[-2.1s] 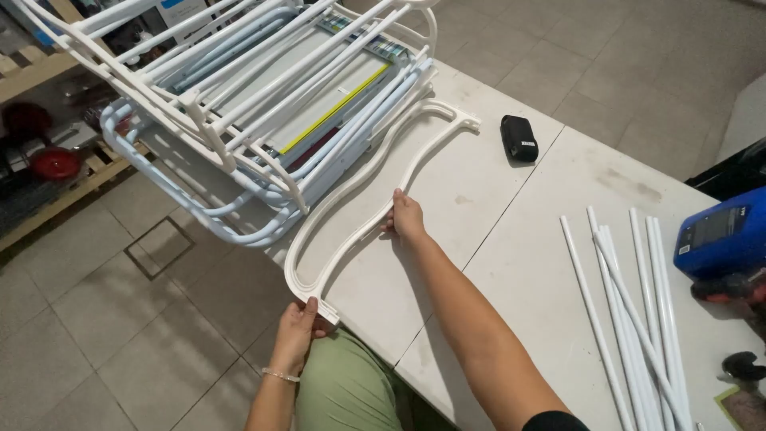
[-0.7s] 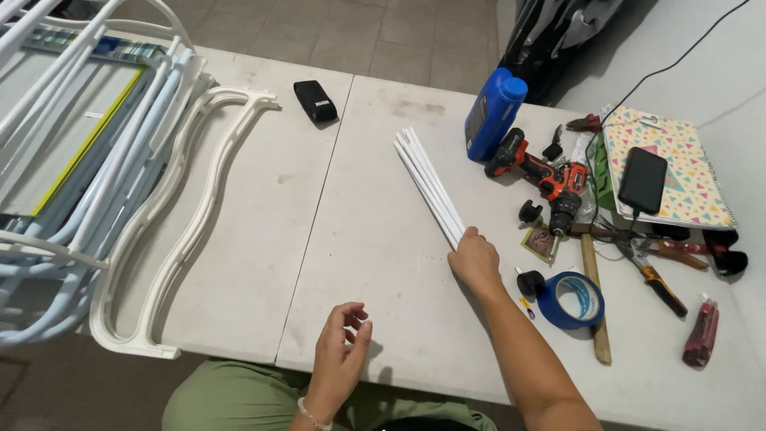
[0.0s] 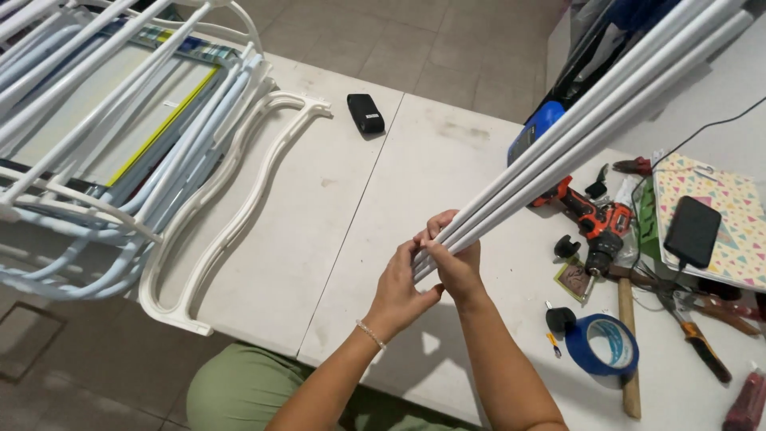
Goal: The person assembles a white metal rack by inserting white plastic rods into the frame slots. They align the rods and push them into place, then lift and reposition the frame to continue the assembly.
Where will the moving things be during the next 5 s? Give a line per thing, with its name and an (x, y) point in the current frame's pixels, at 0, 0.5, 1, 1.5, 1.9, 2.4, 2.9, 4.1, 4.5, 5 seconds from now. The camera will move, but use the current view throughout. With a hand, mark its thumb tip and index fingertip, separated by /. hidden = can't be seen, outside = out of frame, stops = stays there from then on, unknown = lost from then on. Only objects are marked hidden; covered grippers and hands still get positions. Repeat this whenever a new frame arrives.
bundle of white rods: (574, 138) (526, 135) (429, 128) (488, 185) (503, 194) (499, 196) (494, 198) (498, 204) stops
white rack with rods and wavy sides: (66, 60) (66, 60) (66, 60) (66, 60) (66, 60) (66, 60) (66, 60) outside outside (236, 176)
left hand: (441, 288)/(422, 243) (421, 274)/(415, 257) (422, 282)/(414, 264) (421, 338)/(420, 319) (413, 366)/(417, 349) (414, 369)/(418, 354) (416, 368)/(420, 354) outside (111, 257)/(131, 270) (406, 365)/(399, 390)
right hand: (424, 242)/(442, 221) (402, 248)/(413, 230) (397, 244)/(408, 225) (485, 219)/(498, 214) (500, 221)/(519, 215) (485, 211)/(529, 208) (479, 213)/(508, 206) (379, 312)/(368, 301) (382, 303)/(369, 293) (387, 281)/(397, 242)

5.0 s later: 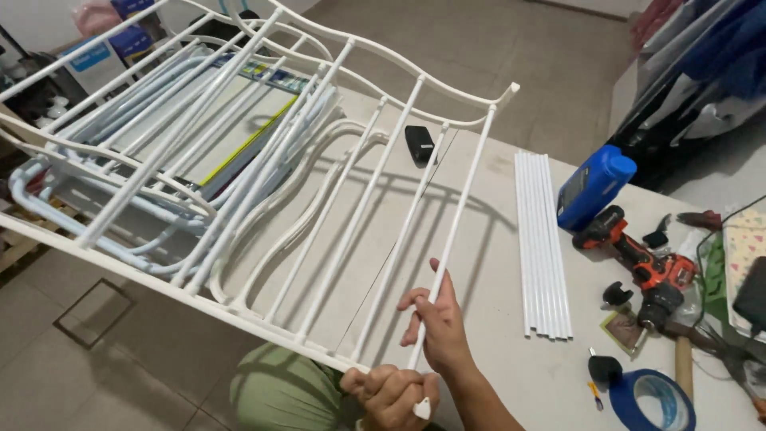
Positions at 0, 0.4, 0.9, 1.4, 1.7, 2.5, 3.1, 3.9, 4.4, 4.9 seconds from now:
white rack with rods and wavy sides: (305, 180) (365, 221) (374, 232) (387, 238) (389, 235) (399, 229) (400, 218) (407, 219) (397, 219) (391, 223)
left hand: (428, 371)/(419, 394) (524, 412)/(496, 418) (544, 387)/(518, 383) (548, 372)/(535, 380) (521, 385)/(541, 360) (530, 318)/(513, 308) (530, 269)/(541, 286) (461, 262)/(442, 240) (423, 330)/(425, 328) (426, 327)/(431, 339)
right hand: (420, 294)/(433, 260) (496, 316)/(503, 283) (501, 302)/(504, 272) (522, 300)/(523, 275) (526, 298)/(526, 274) (560, 388)/(537, 365) (521, 356)/(508, 363) (460, 374)/(466, 357) (449, 280)/(433, 282) (456, 273)/(439, 284)

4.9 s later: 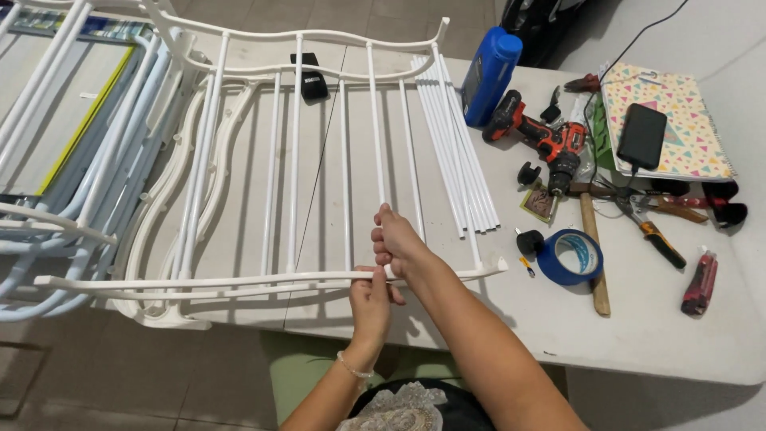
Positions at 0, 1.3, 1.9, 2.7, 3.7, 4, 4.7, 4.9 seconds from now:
white rack with rods and wavy sides: (305, 174) (317, 178) (319, 178) (331, 176) stops
left hand: (377, 266)/(384, 275) (407, 252)/(404, 251) (421, 251)/(406, 252) (424, 261)/(410, 258) (367, 196)/(351, 154) (319, 176)/(333, 192) (327, 168)/(336, 183) (327, 170)/(337, 187)
right hand: (389, 205)/(376, 220) (391, 282)/(405, 273) (391, 282)/(411, 276) (399, 288)/(409, 279) (393, 282)/(411, 252) (311, 295)/(340, 283) (330, 284)/(352, 287) (332, 287)/(353, 288)

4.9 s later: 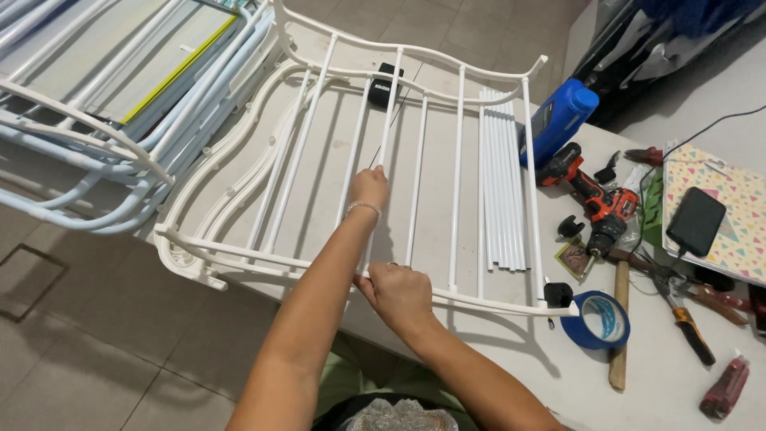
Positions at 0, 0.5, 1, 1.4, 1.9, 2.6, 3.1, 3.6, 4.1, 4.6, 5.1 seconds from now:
white rack with rods and wavy sides: (385, 180) (387, 181) (387, 180) (385, 188) (384, 191) (382, 184) (370, 173) (368, 175) (368, 175) (385, 171) (390, 165)
left hand: (381, 169)/(386, 188) (381, 172)/(386, 190) (377, 170)/(364, 172) (199, 262)/(195, 267) (293, 286)/(260, 271) (288, 292)/(257, 282) (289, 287)/(259, 268) (94, 287)/(113, 285) (208, 294)/(212, 293) (270, 265)/(256, 271) (281, 255)/(251, 245)
right hand: (361, 279)/(380, 287) (361, 285)/(380, 291) (359, 285)/(388, 279) (302, 241)/(307, 249) (280, 277)/(269, 255) (281, 283)/(271, 264) (288, 258)/(265, 219) (462, 253)/(455, 210) (561, 278)/(566, 253) (569, 293)/(538, 299) (597, 333)/(564, 322)

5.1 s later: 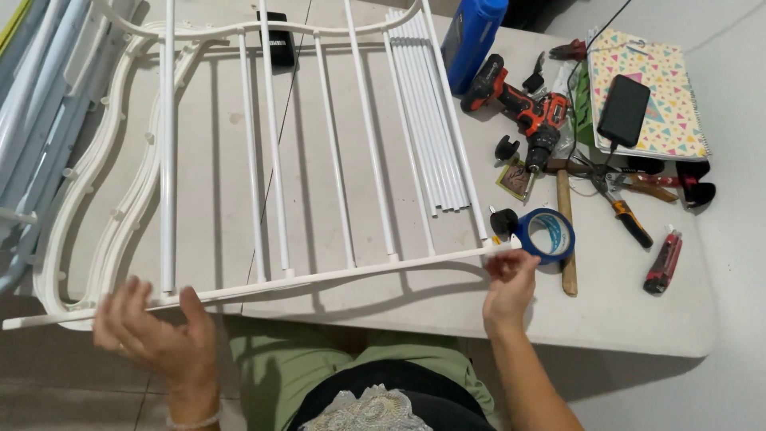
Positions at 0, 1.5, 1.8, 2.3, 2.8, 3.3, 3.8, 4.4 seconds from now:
white rack with rods and wavy sides: (285, 144) (258, 152) (257, 147) (259, 146) (260, 140) (260, 140) (255, 143) (263, 139)
left hand: (182, 285)/(143, 283) (399, 215)/(418, 222) (400, 210)/(415, 222) (401, 200)/(414, 219) (390, 196)/(403, 213) (388, 200)/(402, 214) (385, 196)/(399, 219) (391, 186)/(407, 205)
right hand: (539, 258)/(508, 255) (407, 239)/(397, 244) (405, 237)/(409, 241) (411, 231)/(408, 235) (421, 254)/(394, 262) (408, 263)/(399, 271) (406, 266)/(403, 287) (409, 264)/(405, 276)

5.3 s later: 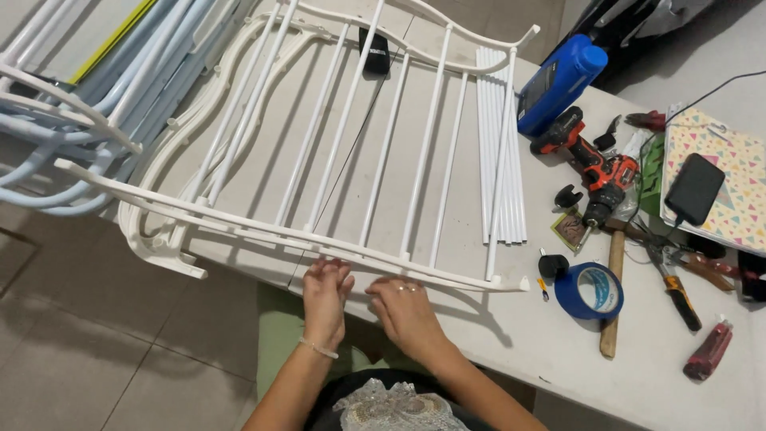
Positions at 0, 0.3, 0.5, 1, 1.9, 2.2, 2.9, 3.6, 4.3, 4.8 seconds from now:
white rack with rods and wavy sides: (347, 138) (353, 136) (356, 138) (357, 144) (319, 189) (316, 196) (347, 190) (353, 185) (345, 201) (350, 177)
left hand: (329, 266)/(327, 262) (349, 252)/(350, 247) (359, 266)/(357, 256) (364, 257)/(358, 252) (234, 271)/(290, 272) (229, 284)/(276, 292) (239, 278)/(259, 279) (254, 286)/(262, 282) (194, 299)/(229, 296) (217, 299)/(247, 282)
right hand: (373, 300)/(367, 292) (364, 265)/(374, 238) (348, 286)/(352, 255) (367, 230)/(368, 216) (333, 303)/(330, 286) (323, 317)/(317, 294) (356, 303)/(350, 284) (275, 270)/(266, 277) (266, 308)/(268, 281) (295, 279)/(291, 275)

